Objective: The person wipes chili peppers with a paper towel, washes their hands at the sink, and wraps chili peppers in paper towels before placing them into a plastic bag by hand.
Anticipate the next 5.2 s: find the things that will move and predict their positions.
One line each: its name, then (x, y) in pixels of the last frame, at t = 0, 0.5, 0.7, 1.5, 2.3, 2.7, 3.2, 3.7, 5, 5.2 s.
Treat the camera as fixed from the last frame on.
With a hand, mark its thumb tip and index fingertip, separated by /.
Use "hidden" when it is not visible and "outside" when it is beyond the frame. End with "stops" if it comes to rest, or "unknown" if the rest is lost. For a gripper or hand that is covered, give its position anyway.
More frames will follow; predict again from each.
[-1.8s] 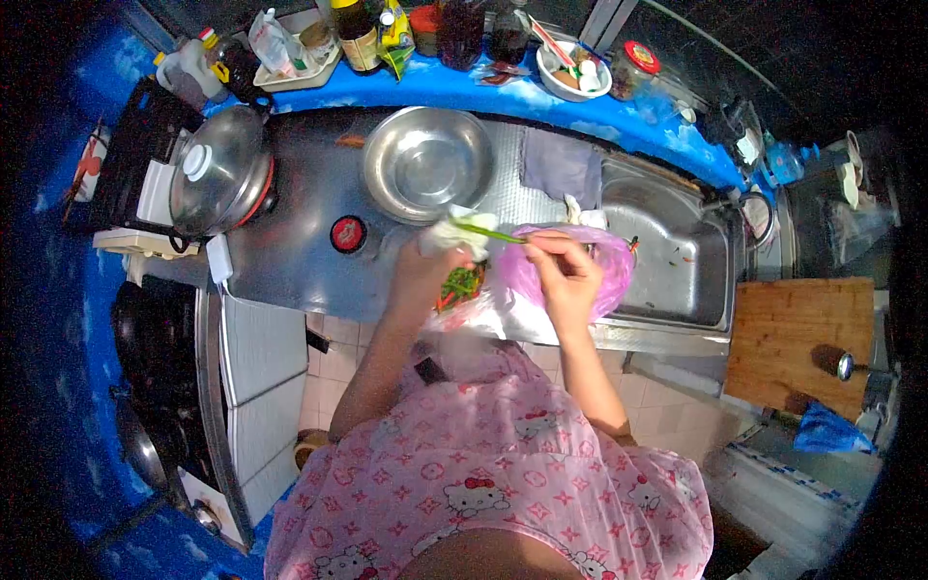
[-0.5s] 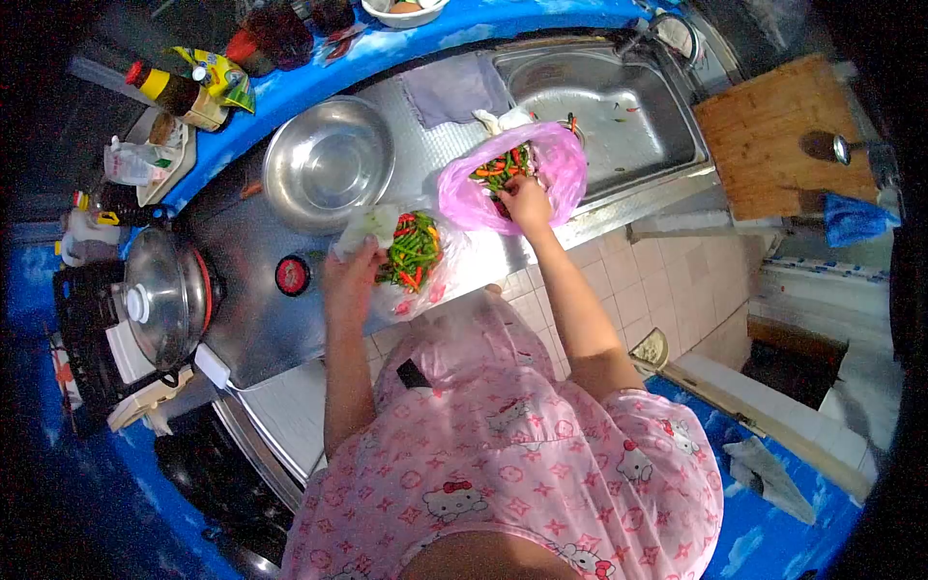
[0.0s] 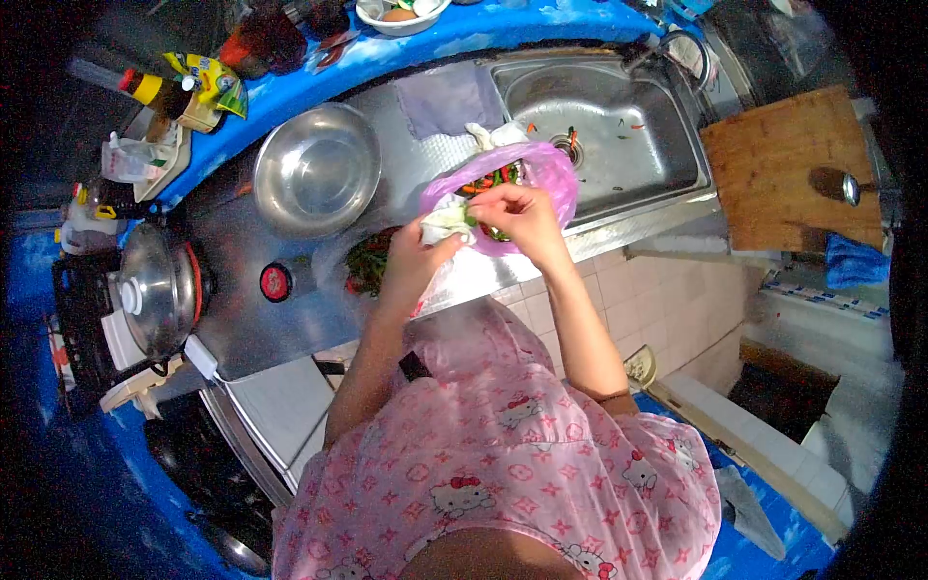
crumpled white paper towel: (445, 222) (457, 201) (458, 209) (458, 216) (457, 209) (455, 215) (426, 210) (393, 238) (358, 274) (355, 276)
curved green chili pepper: (473, 217) (468, 202) (469, 205) (465, 205) (467, 208) (464, 211) (441, 215) (406, 247) (375, 251) (366, 255)
left hand: (461, 239)/(459, 222) (464, 206)/(455, 190) (471, 209)/(459, 195) (449, 207)/(450, 202) (468, 226)/(460, 196) (446, 214)/(444, 208) (438, 226)/(419, 197) (397, 251)/(386, 227) (353, 274)/(362, 259) (363, 274)/(367, 262)
right hand: (476, 214)/(475, 205) (485, 227)/(490, 180) (482, 221)/(486, 190) (487, 209)/(485, 198) (485, 212)/(486, 203) (472, 224)/(475, 216) (457, 225)/(457, 214) (424, 249)/(415, 244) (397, 275)/(383, 266) (391, 281)/(381, 265)

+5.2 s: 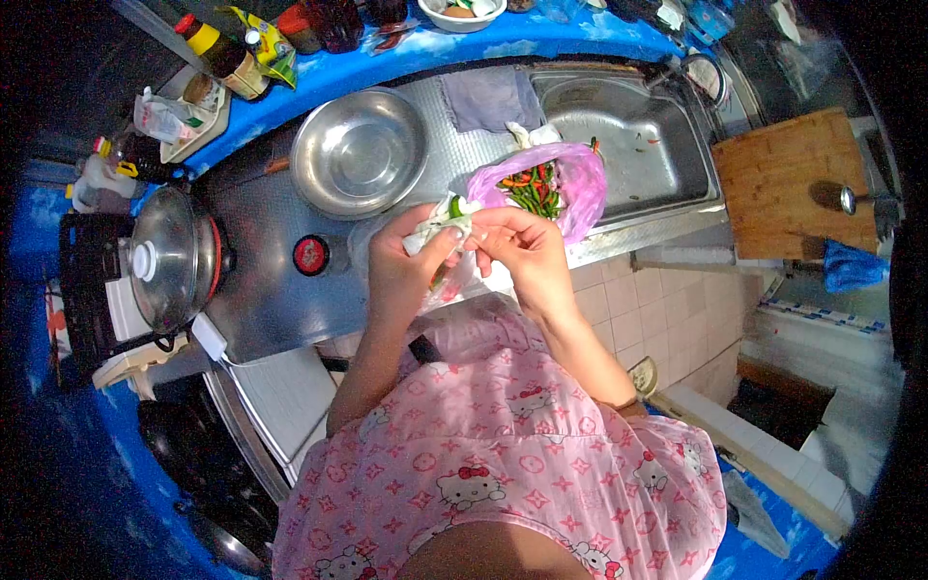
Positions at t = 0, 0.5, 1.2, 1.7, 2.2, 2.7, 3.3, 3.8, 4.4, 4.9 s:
crumpled white paper towel: (439, 228) (452, 219) (409, 195) (436, 210) (486, 208) (548, 195) (543, 203) (532, 217) (527, 222) (497, 221)
curved green chili pepper: (455, 207) (479, 197) hidden hidden hidden hidden hidden hidden hidden hidden
plump green chili pepper: hidden hidden hidden hidden (549, 207) (554, 185) (558, 192) (552, 201) (544, 212) (511, 217)
left hand: (450, 226)/(452, 216) (469, 219)/(468, 208) (402, 196)/(392, 189) (429, 201)/(419, 200) (482, 205)/(471, 198) (557, 216)/(546, 181) (546, 227)/(544, 194) (541, 219)/(540, 201) (520, 214)/(516, 205) (500, 219)/(498, 212)
right hand: (481, 232)/(468, 219) (501, 218)/(485, 212) (490, 231)/(474, 232) (534, 208)/(540, 205) (552, 201)/(552, 198) (574, 202)/(572, 201) (588, 205)/(584, 199) (561, 215)/(562, 209) (567, 215)/(570, 208) (537, 233)/(540, 226)

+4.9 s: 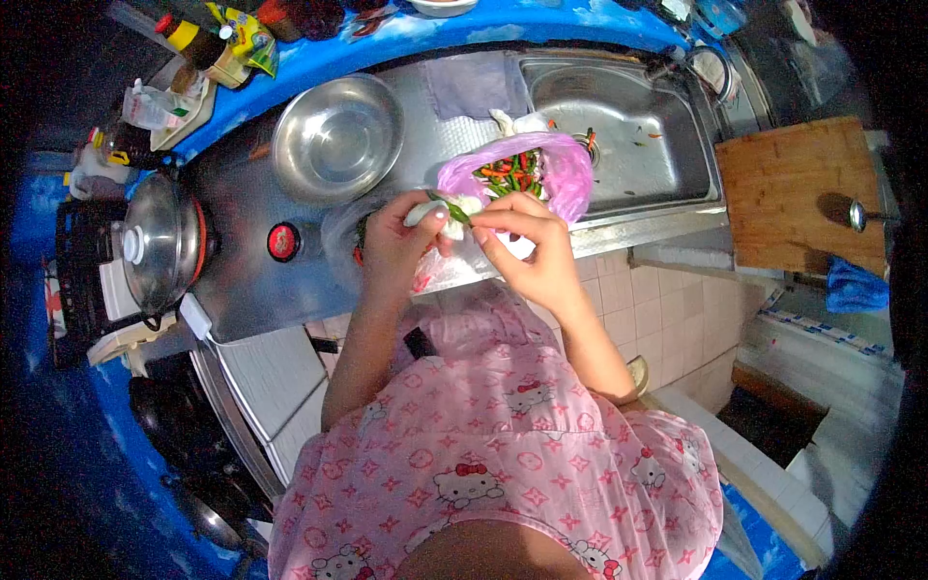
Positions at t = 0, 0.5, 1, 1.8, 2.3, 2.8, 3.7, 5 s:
crumpled white paper towel: (444, 216) (439, 219) (467, 255) (421, 256) (379, 278) (365, 229) (464, 184) (491, 193)
plump green chili pepper: (455, 212) (485, 212) (472, 221) (428, 220) (386, 242) hidden hidden hidden
left hand: (445, 214)/(447, 206) (427, 210)/(435, 199) (471, 247)/(468, 252) (419, 235)/(420, 240) (378, 259)/(383, 260) (349, 235)/(354, 213) (462, 197)/(454, 173) (496, 197)/(497, 177)
right hand: (480, 231)/(486, 223) (491, 213)/(487, 208) (475, 210)/(476, 215) (435, 208)/(430, 214) (397, 226)/(379, 232) (424, 237)/(430, 222) (567, 184)/(574, 182) (525, 188)/(521, 186)

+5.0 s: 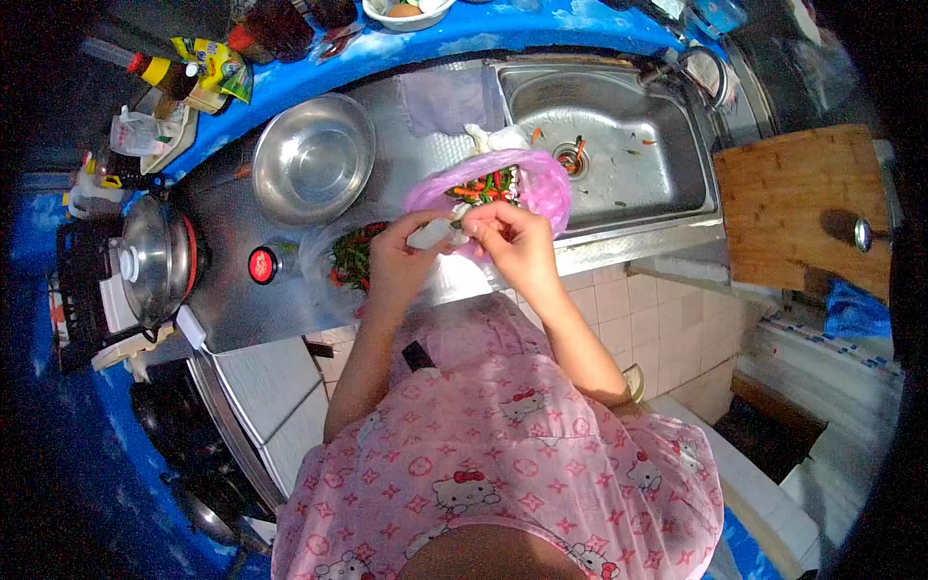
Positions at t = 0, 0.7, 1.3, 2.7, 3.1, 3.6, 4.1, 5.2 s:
crumpled white paper towel: (438, 231) (414, 248) (402, 251) (406, 278) (401, 266) (372, 307) (335, 311) (412, 261)
small green chili pepper: (458, 223) (432, 240) (423, 245) (424, 222) (421, 234) (387, 267) (356, 297) hidden
left hand: (444, 234)/(444, 213) (420, 256)/(426, 226) (407, 256)/(412, 227) (405, 259)/(416, 265) (394, 251)/(409, 256) (376, 294)/(377, 306) (336, 310)/(341, 311) (392, 278)/(396, 257)
right hand: (473, 225)/(469, 222) (447, 245)/(451, 238) (437, 244)/(439, 234) (425, 224)/(430, 214) (416, 246)/(426, 236) (367, 274)/(383, 269) (351, 282)/(366, 281) (425, 257)/(418, 237)

